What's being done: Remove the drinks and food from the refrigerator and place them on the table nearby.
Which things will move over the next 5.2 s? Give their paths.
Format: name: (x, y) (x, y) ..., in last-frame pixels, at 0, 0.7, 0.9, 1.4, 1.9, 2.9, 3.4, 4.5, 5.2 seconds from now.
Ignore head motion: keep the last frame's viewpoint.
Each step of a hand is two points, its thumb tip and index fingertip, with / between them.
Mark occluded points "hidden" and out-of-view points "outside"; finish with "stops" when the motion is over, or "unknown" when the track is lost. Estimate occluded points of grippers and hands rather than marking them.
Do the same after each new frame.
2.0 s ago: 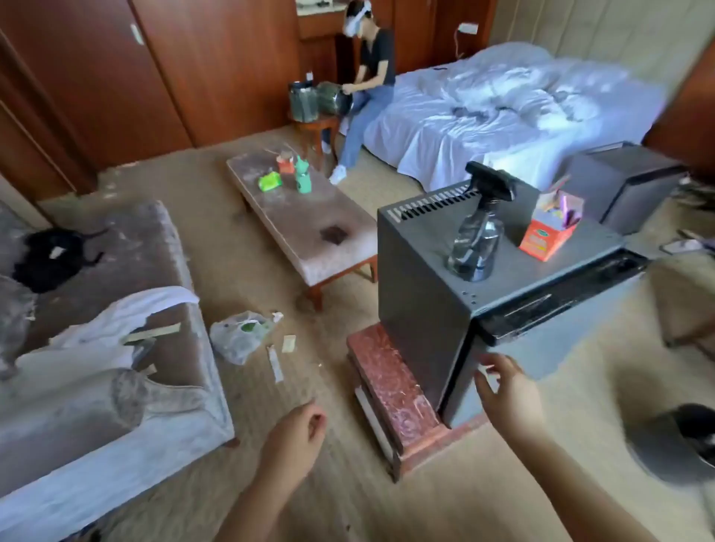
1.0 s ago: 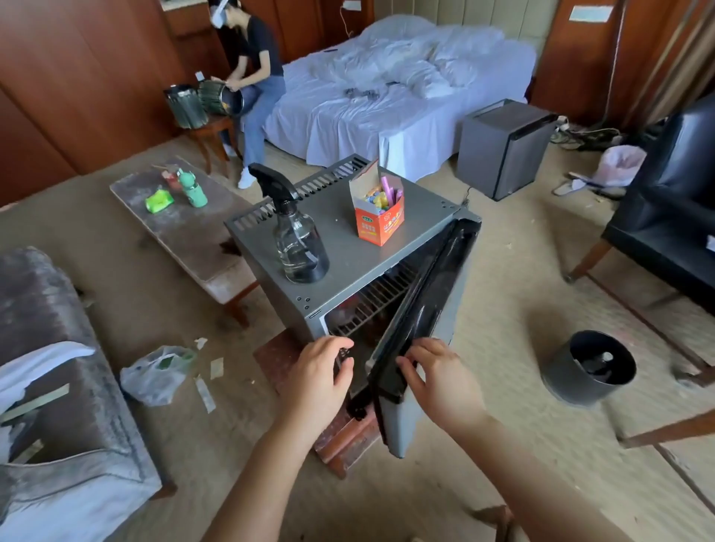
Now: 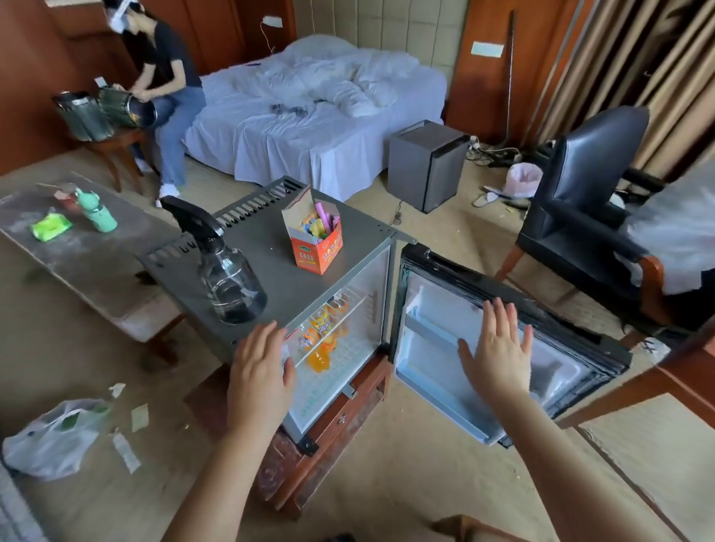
mini fridge door: (494, 344) (506, 336) (512, 316) (420, 345) stops
snack cup with red lid: (289, 344) (289, 344) (289, 344) (289, 344) (289, 344) (303, 350) (305, 471) (204, 388) (207, 394)
water bottle with green cap: (284, 371) (284, 371) (284, 371) (284, 371) (284, 371) (284, 371) (284, 371) (283, 361) (326, 409)
left hand: (284, 368)/(281, 336) (284, 347)/(277, 328) (296, 350)/(279, 331) (296, 352)/(277, 327) (326, 454)/(301, 444) (306, 412)/(271, 407) (323, 468)/(291, 460) (220, 406)/(210, 405) (284, 434)/(272, 429)
right hand: (463, 333)/(494, 299) (424, 303)/(457, 268) (444, 285)/(462, 259) (419, 305)/(415, 280) (368, 405)/(362, 383) (298, 369)/(306, 336) (333, 449)/(317, 410) (278, 382)/(283, 358) (326, 429)/(331, 402)

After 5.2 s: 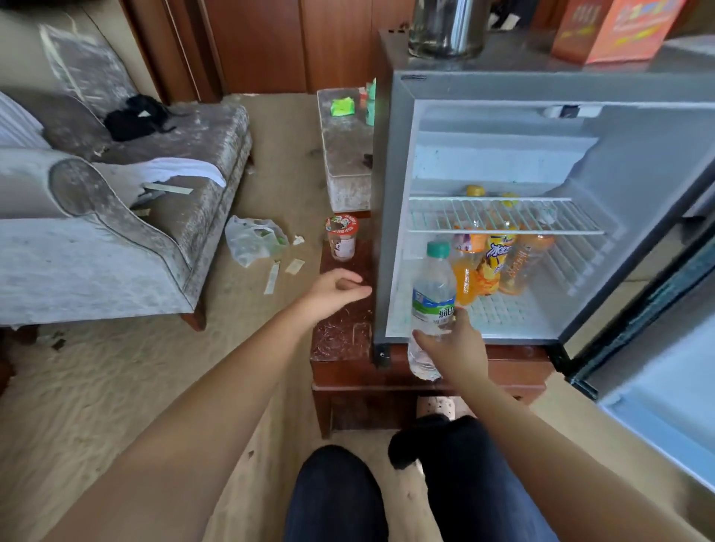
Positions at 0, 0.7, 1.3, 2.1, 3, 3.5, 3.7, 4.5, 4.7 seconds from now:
water bottle with green cap: (432, 310) (337, 263) (358, 241) stops
orange soda bottle: (469, 248) (469, 248) (466, 244) (428, 329) (321, 228) (337, 219) stops
yellow-label drink bottle: (497, 248) (497, 248) (497, 248) (497, 248) (497, 248) (495, 247) (496, 249) (478, 249) (465, 249)
left hand: (370, 289)/(364, 280) (350, 279)/(332, 263) (365, 255)/(349, 238) (384, 318)/(379, 295) (326, 242)/(305, 229) (335, 234)/(317, 225) (330, 245)/(313, 238) (317, 292)/(321, 289) (316, 293)/(323, 291)
right hand: (415, 330)/(443, 313) (446, 296)/(467, 283) (454, 267)/(473, 266) (415, 349)/(436, 342) (424, 292)/(430, 286) (475, 275)/(494, 270) (474, 266)/(514, 250) (472, 263)/(483, 267) (454, 258)/(474, 256)

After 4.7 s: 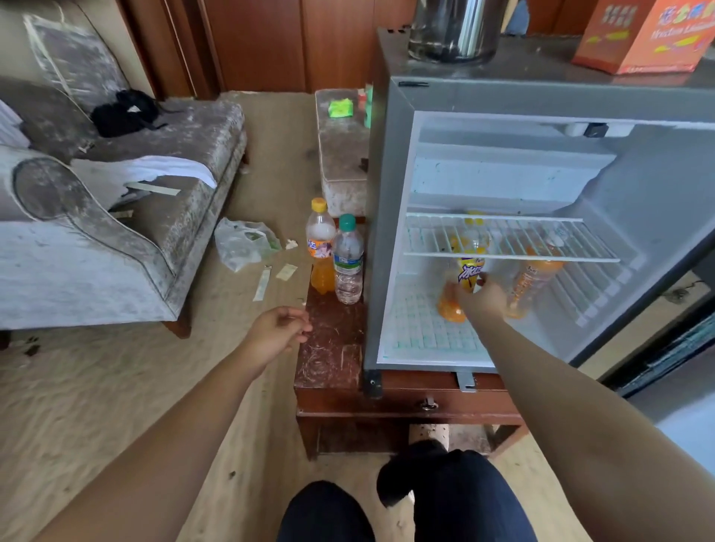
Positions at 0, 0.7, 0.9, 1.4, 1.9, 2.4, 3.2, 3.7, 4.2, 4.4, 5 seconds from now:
yellow-label drink bottle: (466, 272) (406, 351) (346, 351) (308, 288) (319, 273) (317, 265) stops
peach-colored bottle with white cap: (535, 276) (535, 276) (535, 276) (535, 276) (535, 276) (530, 276) (462, 339) (334, 353) (345, 304) (344, 298) (343, 298)
left hand: (300, 318)/(308, 315) (370, 355)/(366, 324) (358, 361)/(348, 312) (322, 293)/(297, 268) (335, 279)/(309, 254) (326, 301)/(305, 293) (364, 335)/(355, 315) (344, 362)/(331, 313) (365, 299)/(341, 267) (365, 289)/(340, 263) (339, 303)/(319, 280)
right hand: (453, 280)/(475, 278) (389, 374)/(412, 362) (331, 386)/(346, 356) (400, 330)/(406, 321) (456, 317)/(461, 313) (509, 279)/(554, 269) (438, 350)/(474, 336) (320, 381)/(343, 344) (416, 336)/(421, 333) (419, 337)/(422, 335) (426, 350)/(428, 346)

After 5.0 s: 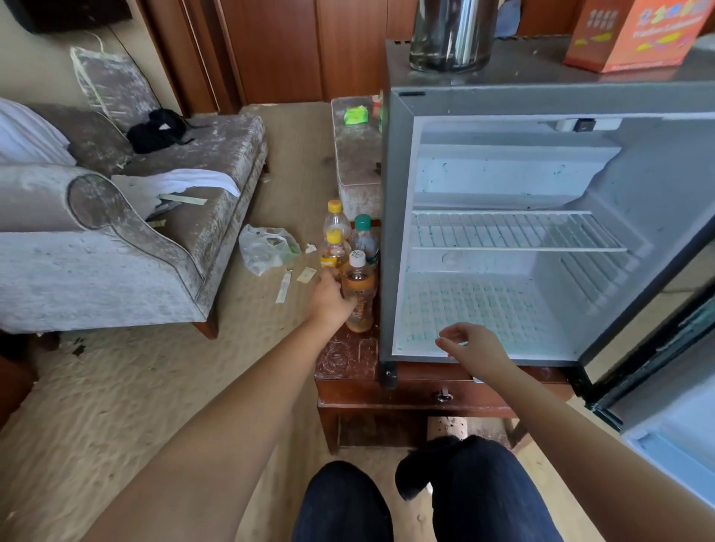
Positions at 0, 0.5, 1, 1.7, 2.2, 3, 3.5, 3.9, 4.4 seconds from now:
left hand: (355, 296)/(336, 276) (354, 381)/(347, 353) (360, 426)/(355, 412) (312, 308)/(301, 298) outside (63, 167)/(66, 175) (236, 105)/(238, 114) (302, 104)/(302, 110) (339, 123)/(338, 130)
right hand: (437, 339)/(440, 336) (456, 388)/(461, 377) (442, 411)/(443, 400) (390, 337)/(389, 341) (179, 321)/(202, 328) (186, 158)/(194, 166) (299, 119)/(304, 126) (354, 118)/(358, 123) (382, 155)/(384, 163)

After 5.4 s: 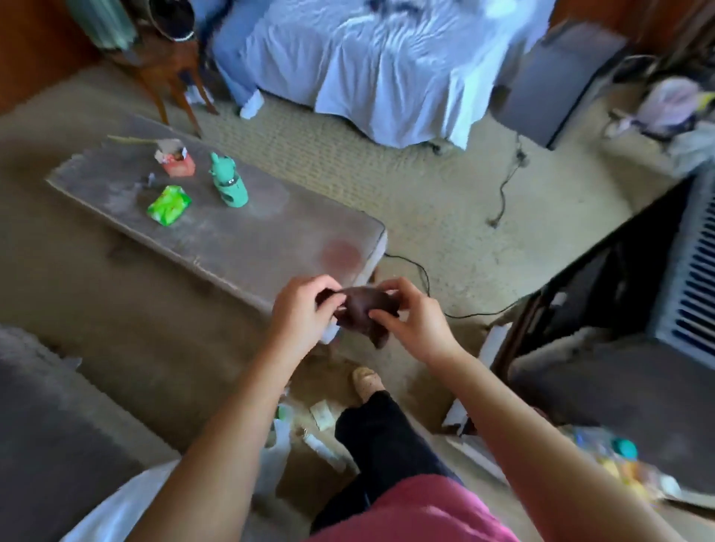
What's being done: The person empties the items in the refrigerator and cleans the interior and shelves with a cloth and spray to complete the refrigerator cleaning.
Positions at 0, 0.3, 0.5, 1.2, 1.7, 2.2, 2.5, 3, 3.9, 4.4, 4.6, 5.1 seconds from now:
brown cleaning cloth: (363, 310) (640, 471) outside outside outside outside outside outside outside outside outside outside
left hand: (339, 297)/(338, 294) (654, 462)/(640, 458) outside outside outside outside outside outside outside outside outside outside
right hand: (371, 316)/(379, 292) (686, 510)/(698, 517) outside outside outside outside outside outside outside outside outside outside

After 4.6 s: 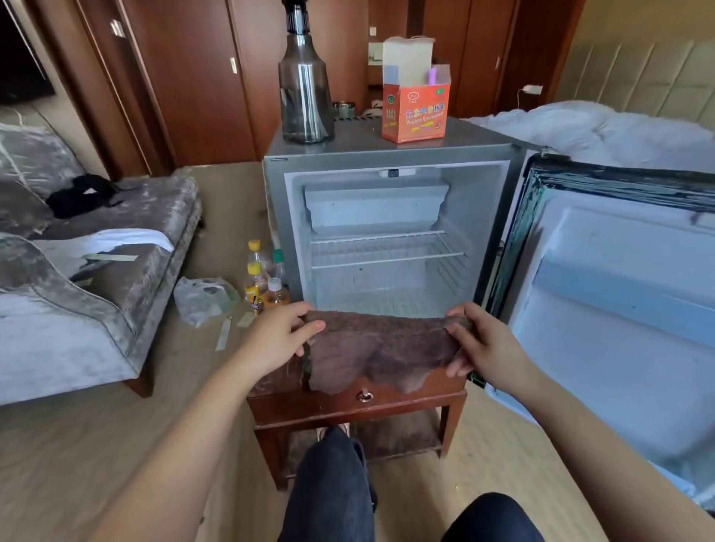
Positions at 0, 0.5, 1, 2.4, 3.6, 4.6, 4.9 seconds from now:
brown cleaning cloth: (380, 349) (383, 329) (363, 331) (235, 296) (607, 415) (467, 335) (416, 341)
dark spray bottle: (304, 83) (304, 83) (304, 83) (309, 79) (707, 403) (588, 404) (516, 388)
left hand: (321, 323)/(316, 320) (318, 275)/(335, 289) (324, 303)/(317, 312) (230, 248)/(224, 211) (635, 459)/(633, 393) (480, 312)/(468, 310) (434, 311)/(422, 311)
right hand: (452, 321)/(447, 323) (454, 304)/(444, 294) (427, 301)/(427, 304) (279, 115)/(325, 97) outside (567, 368)/(572, 343) (502, 353)/(513, 332)

